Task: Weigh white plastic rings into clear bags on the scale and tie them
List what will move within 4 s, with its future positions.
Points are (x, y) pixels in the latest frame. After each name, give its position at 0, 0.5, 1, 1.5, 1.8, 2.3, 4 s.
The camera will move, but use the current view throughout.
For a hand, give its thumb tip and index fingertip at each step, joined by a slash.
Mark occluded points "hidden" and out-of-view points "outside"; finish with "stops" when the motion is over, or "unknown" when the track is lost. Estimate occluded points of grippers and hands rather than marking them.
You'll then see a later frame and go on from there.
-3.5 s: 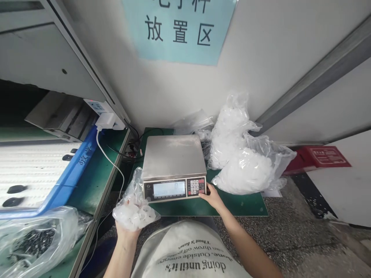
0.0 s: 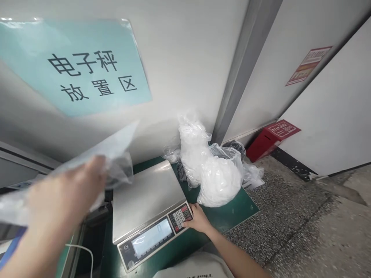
small clear bag of white rings: (113, 174) (124, 208) (136, 246) outside outside (116, 262) outside
empty clear plastic bag: (90, 161) (113, 186) (136, 211) (157, 234) (158, 200) (151, 195) (147, 195)

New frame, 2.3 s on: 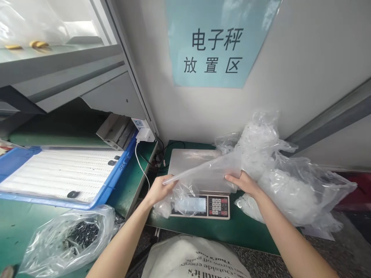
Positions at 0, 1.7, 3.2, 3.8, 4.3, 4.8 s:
small clear bag of white rings: (173, 202) (157, 210) (155, 252) (151, 275) (154, 270) (154, 270)
empty clear plastic bag: (203, 172) (196, 170) (193, 169) stops
left hand: (177, 185)/(179, 184) (170, 187)/(170, 177) (170, 223)/(169, 201) (164, 240)/(162, 231) (168, 239)/(166, 231) (168, 238)/(166, 231)

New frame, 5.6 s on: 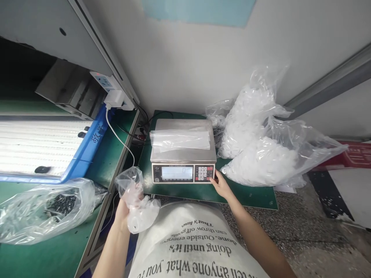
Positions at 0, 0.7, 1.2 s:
small clear bag of white rings: (139, 207) (159, 198) (156, 189)
empty clear plastic bag: (180, 140) (181, 140) (189, 145)
left hand: (139, 186)/(140, 186) (155, 213)/(159, 204) (142, 192)/(145, 195)
right hand: (210, 178)/(209, 167) (200, 154)/(199, 147) (216, 147)/(214, 149)

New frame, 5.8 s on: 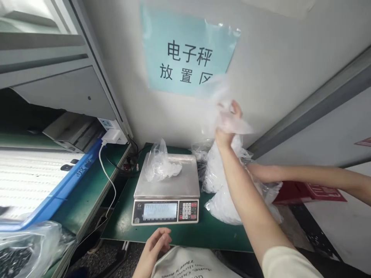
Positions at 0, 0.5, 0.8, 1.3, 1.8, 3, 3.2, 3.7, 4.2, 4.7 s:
empty clear plastic bag: (225, 110) (199, 148) stops
large clear bag of white rings: (235, 202) (235, 202) (235, 202) (240, 195) (236, 195) (236, 201) (236, 202) (239, 207) (241, 207) (238, 194)
right hand: (218, 119)/(217, 114) (193, 134)/(195, 133) (189, 149)/(188, 143) (276, 170)/(269, 170) (259, 184)/(253, 179) unknown

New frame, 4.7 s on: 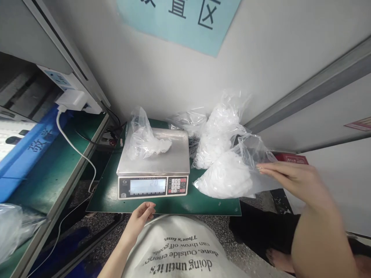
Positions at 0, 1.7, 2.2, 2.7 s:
large clear bag of white rings: (231, 174) (213, 159) (221, 179) (229, 178)
right hand: (269, 171)/(259, 171) (227, 172)/(231, 163) (249, 174)/(249, 172) (256, 170)/(258, 173)

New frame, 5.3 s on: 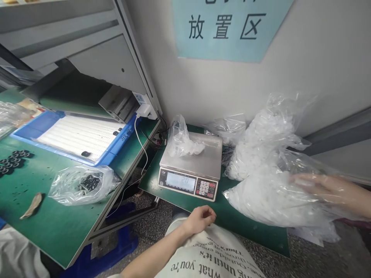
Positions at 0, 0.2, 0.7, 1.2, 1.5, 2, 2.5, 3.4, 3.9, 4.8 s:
white plastic ring: hidden hidden (242, 229) (227, 221) (225, 207) (224, 215) (224, 193) (208, 165) (206, 164) hidden
white plastic ring: hidden hidden (244, 214) (219, 209) (212, 194) (204, 175) (198, 161) stops
left hand: (218, 218)/(215, 218) (217, 217)/(213, 218) (232, 226)/(233, 201) (224, 215)/(228, 211) (214, 184)/(217, 182) (207, 164)/(209, 159) (199, 189)/(203, 185) (196, 205)/(200, 205) (194, 207)/(197, 208) (188, 206)/(191, 207)

